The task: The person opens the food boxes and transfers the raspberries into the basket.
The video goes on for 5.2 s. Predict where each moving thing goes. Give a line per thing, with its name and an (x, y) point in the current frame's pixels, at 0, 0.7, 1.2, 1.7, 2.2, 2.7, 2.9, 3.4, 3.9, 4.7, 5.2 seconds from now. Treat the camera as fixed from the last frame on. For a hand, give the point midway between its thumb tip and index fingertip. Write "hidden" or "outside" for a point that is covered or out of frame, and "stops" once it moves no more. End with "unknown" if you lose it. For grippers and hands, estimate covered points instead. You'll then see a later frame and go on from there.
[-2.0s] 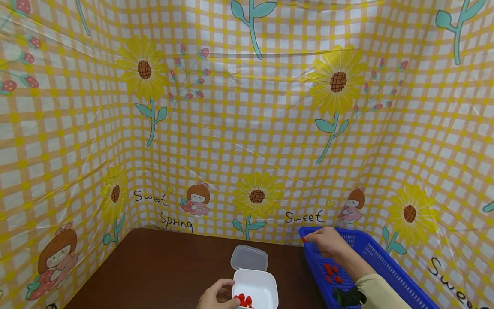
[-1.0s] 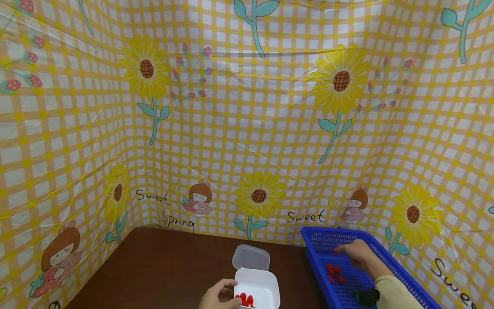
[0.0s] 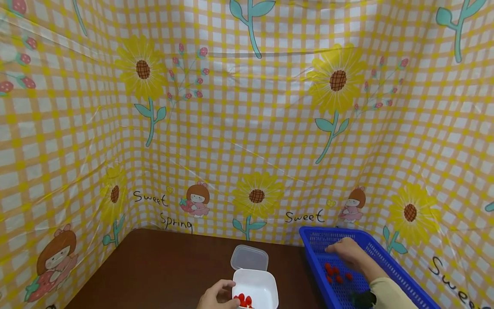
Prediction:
red raspberry: (248, 300) (248, 300) (248, 300) (248, 300) (248, 300) (248, 300) (248, 300) (248, 300) (245, 296) (242, 290) (243, 286)
right hand: (344, 249) (305, 249) (279, 267) (266, 278) (267, 294) (263, 299) (262, 297) (259, 294) (257, 290) stops

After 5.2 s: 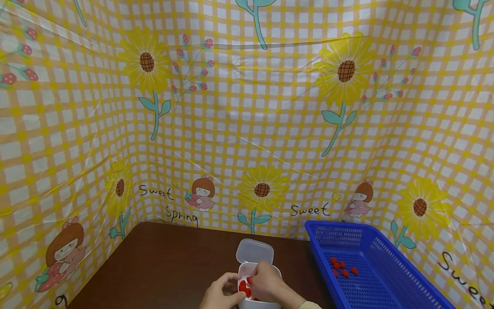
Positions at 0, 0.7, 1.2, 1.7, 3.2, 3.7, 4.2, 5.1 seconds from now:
red raspberry: (249, 280) (269, 253) (290, 240) (313, 232) (348, 267) stops
right hand: (266, 282) (282, 254) (303, 239) (326, 230) (363, 248) (336, 240) (312, 235) (279, 266)

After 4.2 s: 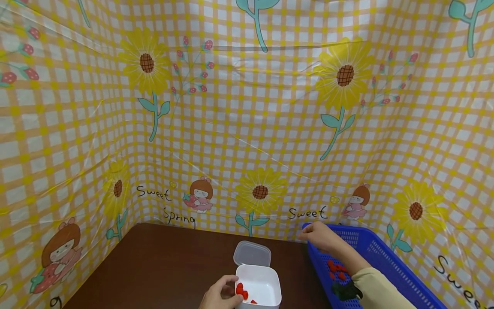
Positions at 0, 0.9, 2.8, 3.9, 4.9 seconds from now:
right hand: (310, 238) (276, 268) unknown

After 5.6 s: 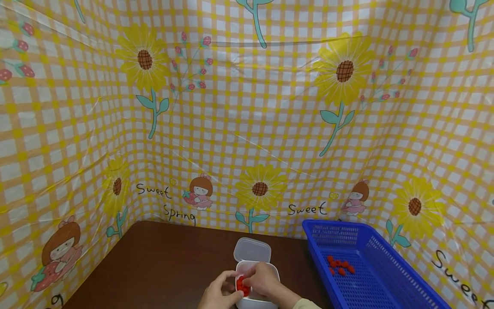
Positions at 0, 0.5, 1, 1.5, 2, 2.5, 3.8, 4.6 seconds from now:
red raspberry: (242, 280) (242, 282) (242, 282) (244, 281) (246, 272) (267, 255) (325, 239) (332, 244)
right hand: (256, 280) (255, 280) (257, 281) (259, 279) (261, 270) (282, 253) (339, 238) (345, 241)

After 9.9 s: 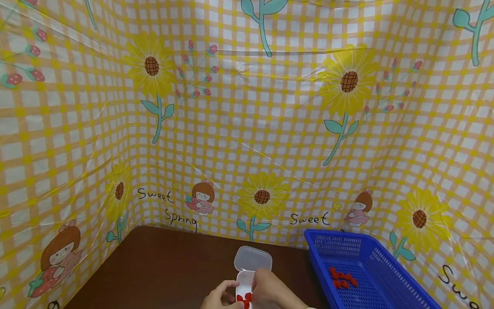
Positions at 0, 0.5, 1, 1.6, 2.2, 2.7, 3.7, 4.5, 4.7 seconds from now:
red raspberry: (248, 297) (248, 297) (248, 297) (243, 293) (243, 293) (243, 292) (267, 267) (301, 247) (309, 245)

